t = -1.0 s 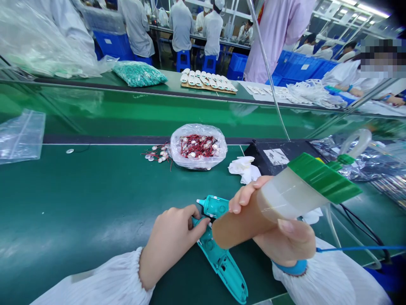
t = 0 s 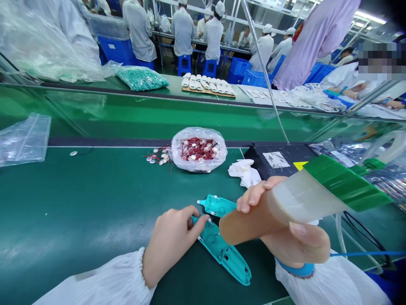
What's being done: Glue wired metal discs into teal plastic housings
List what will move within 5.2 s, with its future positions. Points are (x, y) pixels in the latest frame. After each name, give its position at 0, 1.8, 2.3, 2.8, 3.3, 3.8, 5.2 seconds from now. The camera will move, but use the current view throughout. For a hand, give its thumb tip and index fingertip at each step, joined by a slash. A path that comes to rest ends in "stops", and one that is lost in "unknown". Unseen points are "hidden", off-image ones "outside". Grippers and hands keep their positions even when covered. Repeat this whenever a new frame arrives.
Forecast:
glue syringe with green cap: (295, 202) hidden hidden (322, 166) (303, 155) (283, 153) (289, 152)
teal plastic housing: (223, 252) (217, 226) stops
left hand: (205, 216)/(198, 228) (186, 208)/(185, 206) outside (105, 194)/(108, 189) (199, 197)/(203, 190) (195, 196)/(203, 193) (189, 158)/(187, 163)

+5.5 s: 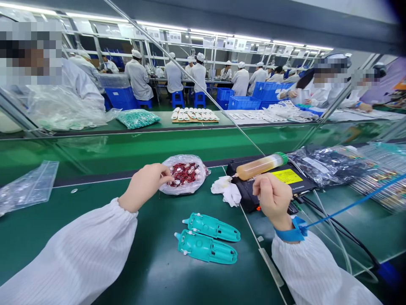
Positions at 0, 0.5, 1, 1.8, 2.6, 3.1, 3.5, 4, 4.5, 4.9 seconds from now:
teal plastic housing: (213, 227) (213, 227) (213, 227) (209, 228) (205, 225) (202, 224) (204, 221) (204, 223) (170, 191) (144, 151)
wired metal disc: hidden (200, 226) (198, 224) (207, 227) (205, 228) (205, 228) (205, 228) (205, 228) (174, 201) hidden
left hand: (172, 177)/(168, 182) (199, 224)/(204, 230) (192, 224)/(197, 228) (194, 232)/(203, 236) (193, 232)/(203, 235) (193, 232)/(204, 235) (190, 223)/(202, 221) (192, 237)/(200, 216) (158, 208)/(167, 191) (143, 154)/(139, 150)
right hand: (262, 178)/(256, 190) (202, 227)/(195, 220) (203, 226)/(202, 229) (219, 225)/(218, 229) (211, 225)/(209, 231) (210, 229)/(208, 237) (216, 209)/(210, 214) (213, 215)/(210, 223) (241, 200)/(232, 198) (231, 201)/(223, 203)

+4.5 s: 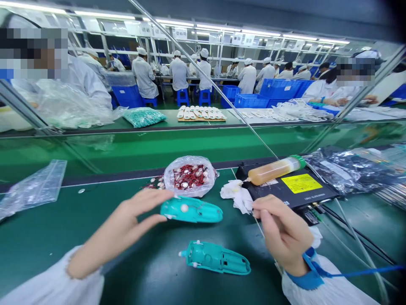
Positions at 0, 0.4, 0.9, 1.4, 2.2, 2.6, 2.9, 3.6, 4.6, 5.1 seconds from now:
teal plastic housing: (191, 211) (154, 153) (243, 148) stops
wired metal disc: hidden hidden hidden hidden (207, 233) (205, 240) (209, 261) stops
left hand: (167, 215)/(176, 197) (150, 155)/(146, 149) (157, 191)/(159, 192) (153, 189)/(159, 186) (194, 239)/(208, 237) (195, 272)/(201, 242) (202, 289)/(203, 259) (198, 282)/(202, 254) stops
right hand: (260, 210)/(252, 209) (248, 210)/(240, 213) (241, 215)/(232, 219) (238, 215)/(229, 219) (214, 235)/(209, 239) (220, 238)/(216, 246) (227, 254)/(224, 265) (227, 253)/(227, 262) (221, 262)/(215, 269) (219, 264)/(214, 272)

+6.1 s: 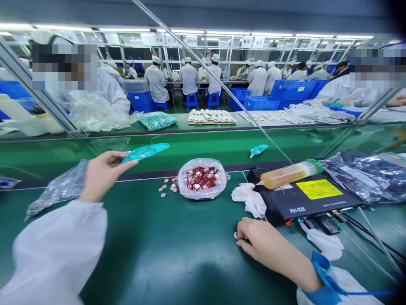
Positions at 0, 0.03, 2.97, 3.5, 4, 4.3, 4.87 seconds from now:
glue syringe with green cap: (290, 175) (290, 175) (290, 175) (290, 175) (289, 174) (289, 173) (298, 185)
teal plastic housing: (145, 152) (146, 152) (222, 154) stops
teal plastic housing: hidden hidden (196, 234) (207, 239) (228, 240) (228, 240) (228, 244)
teal plastic housing: hidden hidden (187, 268) (214, 275) (230, 286) stops
wired metal disc: (236, 236) (234, 237) hidden hidden (223, 229) stops
left hand: (134, 157)/(131, 163) (137, 155)/(136, 162) (185, 259)/(198, 246) (204, 273)/(213, 240) (215, 263)/(222, 237) (212, 254)/(222, 238) (209, 255)/(218, 257)
right hand: (245, 237)/(243, 242) (244, 237)/(241, 242) (208, 275)/(208, 259) (232, 252)/(226, 256) (304, 164)/(308, 182) (291, 158)/(295, 169) (308, 171)/(302, 173)

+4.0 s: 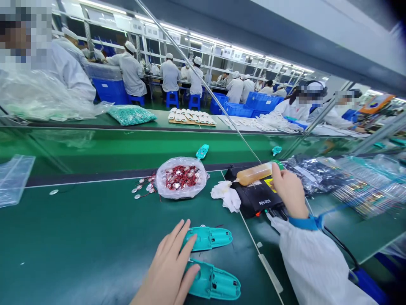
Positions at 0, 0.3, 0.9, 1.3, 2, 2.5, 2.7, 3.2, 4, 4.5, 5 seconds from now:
glue syringe with green cap: (259, 173) (259, 173) (266, 181) (242, 197) (237, 198) (238, 197) (240, 196) (243, 195) (249, 194) (252, 195) (253, 196)
left hand: (193, 263)/(200, 236) (191, 255)/(201, 237) (188, 256)/(197, 256) stops
right hand: (270, 164)/(273, 180) (261, 159)/(263, 169) (273, 170)/(269, 171) (243, 189)/(244, 192) (237, 188)/(237, 190) (238, 189)/(238, 190) (240, 188)/(241, 191) (244, 188)/(244, 189) (248, 190)/(249, 191) (250, 192)/(251, 191) (251, 200)/(251, 195)

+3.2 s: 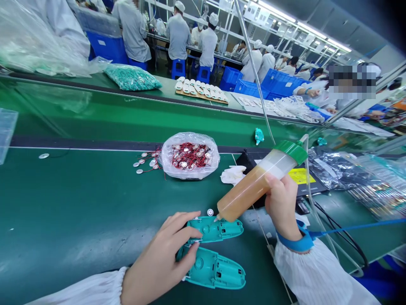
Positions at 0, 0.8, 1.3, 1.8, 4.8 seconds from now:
glue syringe with green cap: (260, 182) (270, 182) (275, 184) (280, 186) hidden
right hand: (264, 174)/(262, 176) (272, 178)/(271, 179) (276, 181)/(274, 180) (281, 191)/(276, 185) unknown

